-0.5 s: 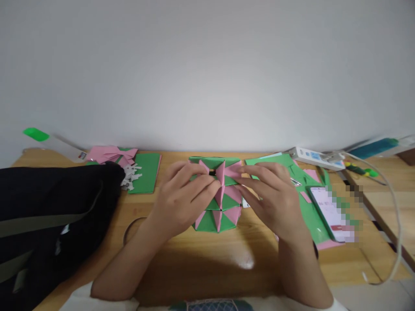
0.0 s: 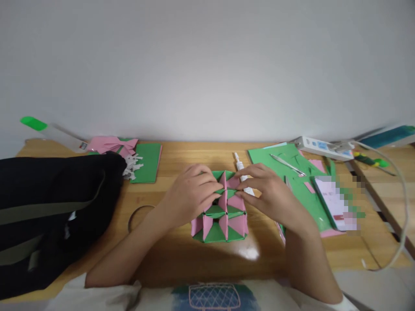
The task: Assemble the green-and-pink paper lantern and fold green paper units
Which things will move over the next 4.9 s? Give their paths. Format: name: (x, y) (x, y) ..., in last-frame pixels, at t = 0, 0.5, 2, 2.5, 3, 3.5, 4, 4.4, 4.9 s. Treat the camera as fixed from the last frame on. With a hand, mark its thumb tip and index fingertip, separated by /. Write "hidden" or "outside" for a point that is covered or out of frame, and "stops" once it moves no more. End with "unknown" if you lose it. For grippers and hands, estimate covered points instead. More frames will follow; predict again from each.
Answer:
green-and-pink paper lantern: (219, 207) (217, 210) (202, 162) (205, 155) (194, 147) stops
green paper strip: (147, 163) (147, 163) (147, 163) (147, 163) (147, 163) (147, 163) (147, 160) (154, 168) (191, 205)
left hand: (219, 193)/(220, 190) (212, 191)/(210, 195) (180, 185)/(179, 171) (194, 167)/(196, 160) (177, 175)/(177, 168) (131, 184)/(143, 178) (141, 183)/(144, 171) (144, 181)/(143, 169) (137, 180)/(140, 173)
right hand: (238, 190)/(233, 191) (217, 192)/(218, 195) (232, 182)/(230, 177) (226, 152)/(218, 153) (222, 159)/(221, 156) (181, 180)/(181, 181) (149, 175)/(150, 164) (152, 177)/(149, 173) (195, 215)/(191, 205)

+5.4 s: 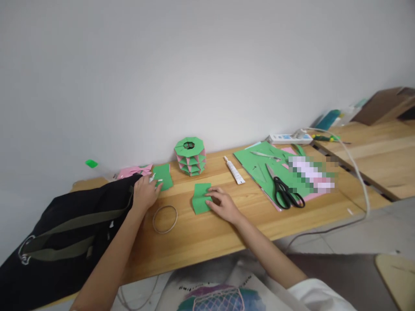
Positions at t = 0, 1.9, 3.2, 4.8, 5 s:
green-and-pink paper lantern: (191, 156) (191, 156) (209, 159) (197, 152) (194, 154)
left hand: (162, 183)/(159, 181) (183, 173)/(181, 172) (192, 168)/(192, 161) (190, 170)/(188, 167) (184, 164)/(185, 163)
right hand: (207, 202)/(204, 198) (210, 158)/(209, 155) (216, 147)/(207, 151) (211, 134)/(197, 139) (215, 138)/(204, 148)

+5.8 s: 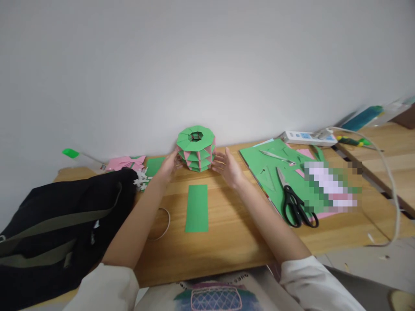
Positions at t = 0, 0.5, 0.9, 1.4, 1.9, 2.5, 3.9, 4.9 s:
green-and-pink paper lantern: (196, 149) (194, 150) (194, 150) (194, 149) (174, 154) stops
green paper strip: (197, 208) (197, 208) (198, 208) (197, 208) (197, 208) (198, 204) (201, 190) (229, 220)
right hand: (225, 147)/(211, 154) (204, 196)/(205, 185) (207, 191)/(206, 183) (207, 162)/(209, 150) (189, 168)/(192, 153) (199, 196)/(200, 189) (208, 180)/(207, 180) (228, 215)/(228, 216)

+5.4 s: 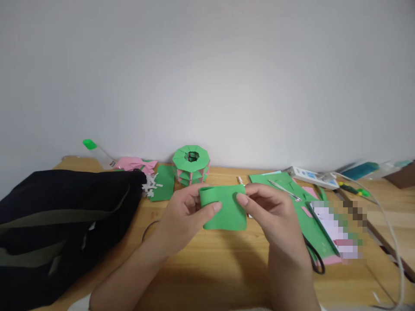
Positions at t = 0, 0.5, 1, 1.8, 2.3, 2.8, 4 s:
green paper strip: (224, 207) (224, 212) (224, 212) (229, 211) (230, 208) (221, 206) (225, 221)
left hand: (223, 203)/(222, 197) (224, 205)/(223, 201) (224, 204)/(224, 200) (215, 189)/(216, 190) (213, 185)/(216, 184) (213, 190)/(212, 187) (220, 200)/(223, 209)
right hand: (236, 197)/(239, 203) (239, 199)/(243, 200) (241, 198)/(244, 200) (243, 195)/(246, 197) (245, 193)/(247, 196) (241, 199)/(247, 206) (229, 202)/(225, 199)

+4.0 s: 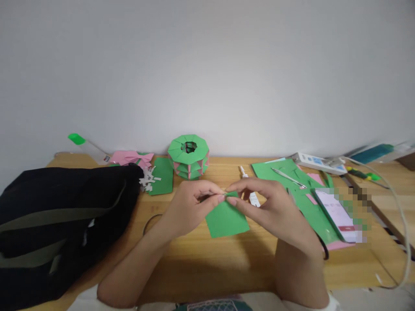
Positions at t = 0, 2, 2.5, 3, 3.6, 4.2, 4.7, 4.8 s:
green paper strip: (226, 216) (261, 212) (267, 207) (277, 232) (221, 191) (225, 188) (232, 195) (232, 196)
right hand: (230, 198)/(226, 194) (273, 194)/(267, 206) (274, 196)/(274, 206) (303, 215)/(311, 226) (236, 187)/(237, 192) (239, 186)/(235, 189) (241, 185)/(240, 188) (242, 186)/(240, 188)

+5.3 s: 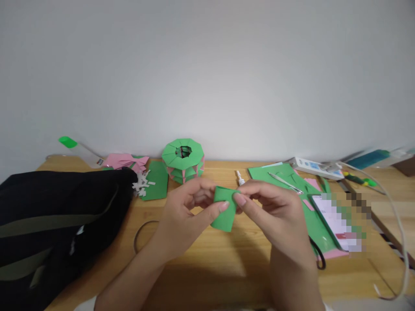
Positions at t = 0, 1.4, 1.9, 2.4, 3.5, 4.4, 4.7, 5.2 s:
green paper strip: (224, 209) (227, 207) (219, 206) (231, 206) (227, 222) (229, 230) (224, 221) (225, 222)
left hand: (228, 203)/(223, 198) (221, 191)/(220, 188) (216, 189)/(222, 191) (235, 214)/(236, 180) (222, 207)/(221, 188) (219, 202)/(219, 191) stops
right hand: (235, 198)/(233, 199) (241, 196)/(240, 192) (240, 197)/(238, 191) (238, 208)/(246, 205) (228, 201)/(231, 211) (224, 205)/(227, 212) (225, 212)/(225, 210) (224, 213)/(225, 210)

